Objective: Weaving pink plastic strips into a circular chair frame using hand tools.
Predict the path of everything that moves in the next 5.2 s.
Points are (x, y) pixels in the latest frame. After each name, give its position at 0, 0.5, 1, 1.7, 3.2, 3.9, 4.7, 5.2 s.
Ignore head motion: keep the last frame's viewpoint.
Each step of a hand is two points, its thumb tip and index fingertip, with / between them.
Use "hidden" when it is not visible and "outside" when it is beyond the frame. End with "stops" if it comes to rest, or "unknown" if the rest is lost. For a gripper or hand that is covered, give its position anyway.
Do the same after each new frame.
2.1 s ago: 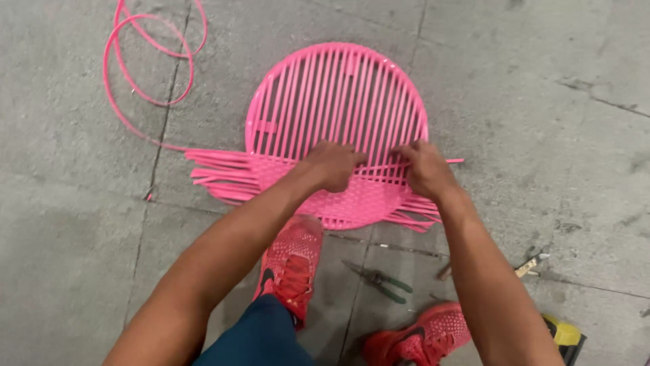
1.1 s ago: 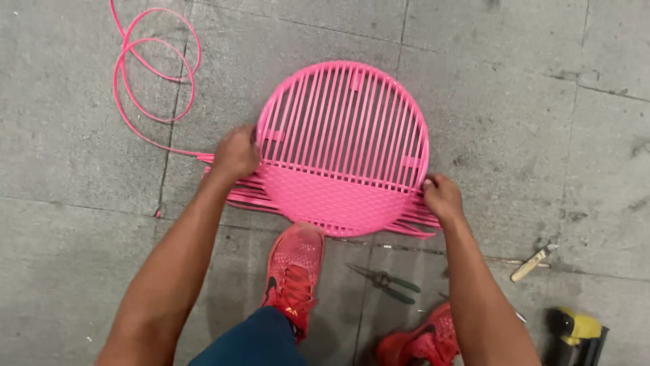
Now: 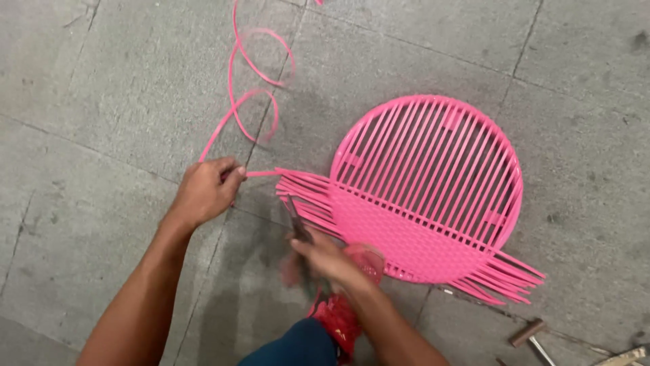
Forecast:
long pink plastic strip: (242, 100) (237, 104) (265, 88) (279, 86) (282, 82) (282, 85) (282, 94) (281, 97)
green-handled snips: (303, 244) (324, 241) (420, 347) stops
left hand: (243, 169)/(240, 177) (244, 174)/(245, 172) (316, 156)/(314, 156) (300, 147)/(305, 144) (304, 141)/(310, 139) (305, 133)/(309, 132) (314, 139)/(316, 135) (306, 146)/(306, 142)
right hand: (294, 243)/(289, 238) (315, 245)/(313, 246) (405, 305)/(409, 295) (360, 157)/(374, 161) (422, 186)/(460, 175) (448, 193)/(488, 183) (493, 209)/(532, 202) (522, 222)/(525, 221)

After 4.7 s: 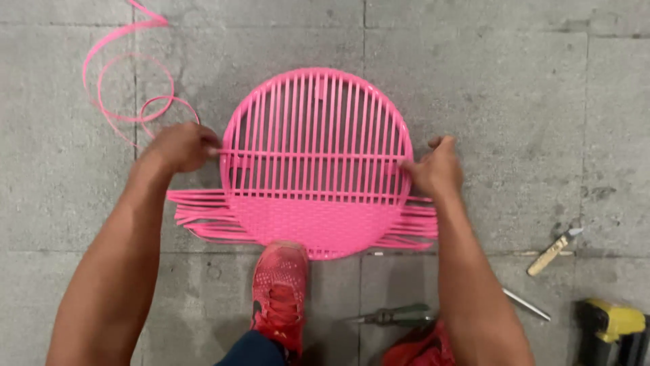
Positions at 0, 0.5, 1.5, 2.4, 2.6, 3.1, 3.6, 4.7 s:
long pink plastic strip: (147, 117) (149, 120) (157, 148) (164, 165) (165, 163) (161, 157) (172, 157) (55, 145)
left hand: (210, 151)/(213, 146) (207, 161)/(207, 157) (228, 169)/(240, 168) (267, 189)/(287, 176) (266, 189)/(286, 183) (311, 194)/(321, 186) (324, 188)/(350, 181) (116, 198)/(116, 194)
right hand: (403, 164)/(434, 147) (433, 168)/(437, 165) (274, 177)/(257, 168) (330, 176)/(314, 168) (332, 185)/(315, 179) (346, 187)/(327, 181) (388, 182)/(371, 176) (391, 309)/(382, 290)

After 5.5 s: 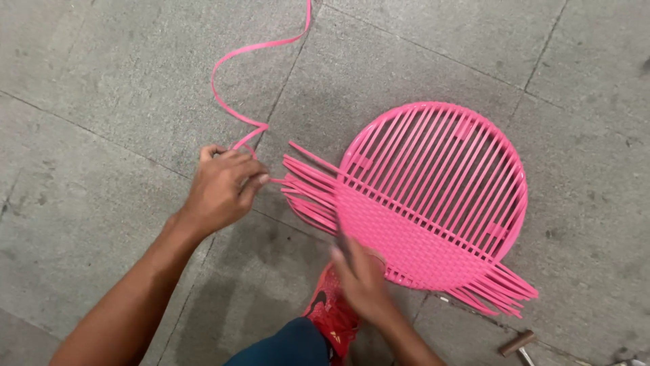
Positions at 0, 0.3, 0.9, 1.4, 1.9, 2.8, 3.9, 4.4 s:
long pink plastic strip: (225, 104) (240, 94) (252, 104) (226, 69) (223, 105) (216, 91) (231, 81) (263, 108)
green-handled snips: (343, 244) (418, 316) (418, 331) (418, 342) stops
left hand: (266, 178)/(265, 175) (288, 196)/(288, 193) (320, 210)/(323, 179) (322, 167)/(324, 152) (315, 136)/(315, 137) (324, 142)/(319, 141) (322, 136)/(321, 133) (335, 128)/(335, 127)
right hand: (334, 250)/(334, 238) (415, 320)/(422, 309) (339, 252)/(336, 243) (371, 194)/(371, 200) (365, 163)/(368, 165) (361, 155)/(368, 164) (417, 181)/(454, 171) (448, 194)/(491, 187)

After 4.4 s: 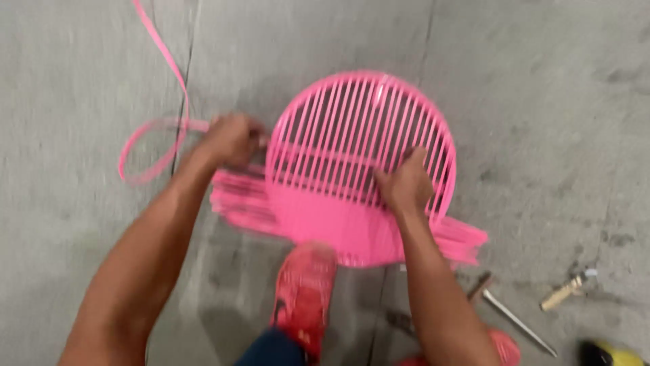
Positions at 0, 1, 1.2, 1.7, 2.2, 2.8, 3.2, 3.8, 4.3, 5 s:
long pink plastic strip: (183, 125) (247, 131) (240, 128) (206, 134) (227, 133) (242, 139) (252, 135) (238, 158) (230, 149) (235, 145)
left hand: (257, 128)/(258, 127) (251, 133)/(255, 130) (235, 123)/(239, 125) (193, 149)/(187, 143) (166, 194)/(161, 164) (266, 149)/(282, 148) (269, 162)/(273, 162) (299, 171)/(326, 164) (295, 173)/(321, 172) (360, 181)/(388, 167)
right hand: (381, 167)/(417, 151) (437, 182)/(454, 171) (449, 179)/(445, 168) (473, 206)/(480, 207) (523, 219)/(524, 209) (323, 157)/(307, 147) (325, 174)/(303, 166) (377, 173)/(363, 164) (378, 186)/(360, 177) (438, 175)/(420, 159)

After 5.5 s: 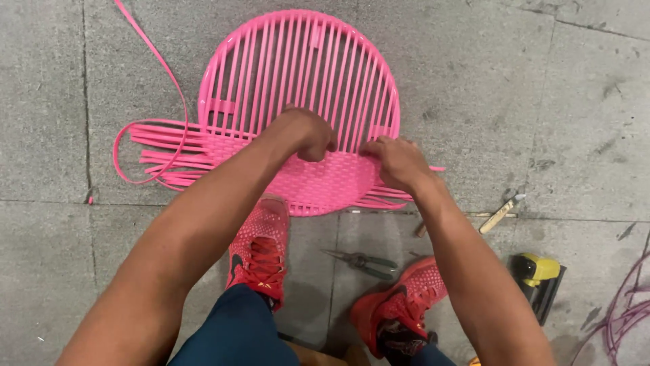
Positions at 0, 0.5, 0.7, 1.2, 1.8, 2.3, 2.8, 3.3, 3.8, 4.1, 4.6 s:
long pink plastic strip: (157, 123) (169, 101) (162, 88) outside outside (15, 54) (31, 16) outside (64, 38) (67, 37) (88, 59)
green-handled snips: (362, 261) (354, 265) (358, 271) (238, 217) (189, 188) (365, 268) (355, 278) stops
left hand: (304, 152)/(335, 150) (242, 175)/(247, 149) (141, 173)/(128, 147) outside outside (38, 198)/(22, 163) (127, 178)/(121, 173) (161, 124)/(161, 101) (165, 121)/(167, 118) (160, 120)/(170, 116) (160, 104)/(164, 105)
right hand: (378, 158)/(363, 150) (360, 271)/(358, 249) (367, 285)/(362, 259) (218, 232)/(225, 232) (157, 199)/(159, 195) (360, 285)/(359, 265) (232, 200)/(226, 192) (214, 109)/(219, 121) (213, 109)/(228, 116) (226, 105)/(244, 117) (253, 119)/(277, 104)

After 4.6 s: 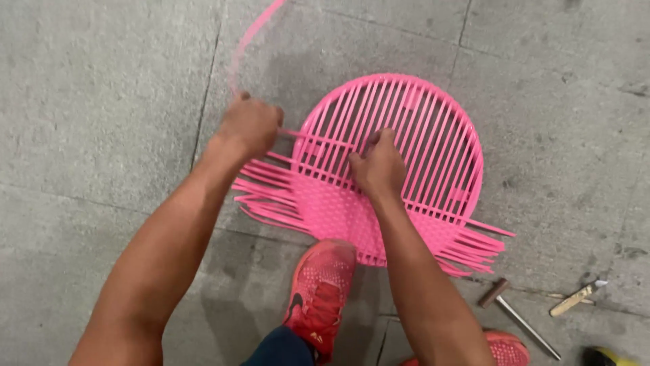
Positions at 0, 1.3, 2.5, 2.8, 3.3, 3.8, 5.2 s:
long pink plastic strip: (238, 91) (250, 92) (269, 121) (280, 128) (270, 122) (272, 116) (296, 130)
left hand: (276, 131)/(278, 133) (280, 131)/(282, 134) (265, 122)/(265, 121) (275, 126)/(276, 126) (254, 115)/(263, 119) (253, 112)/(261, 115) (288, 129)/(285, 129)
right hand: (351, 153)/(375, 143) (380, 166)/(411, 155) (414, 174)/(448, 168) (411, 172)/(445, 165) (411, 175)/(446, 162) (411, 176)/(448, 162) (483, 189)/(487, 185)

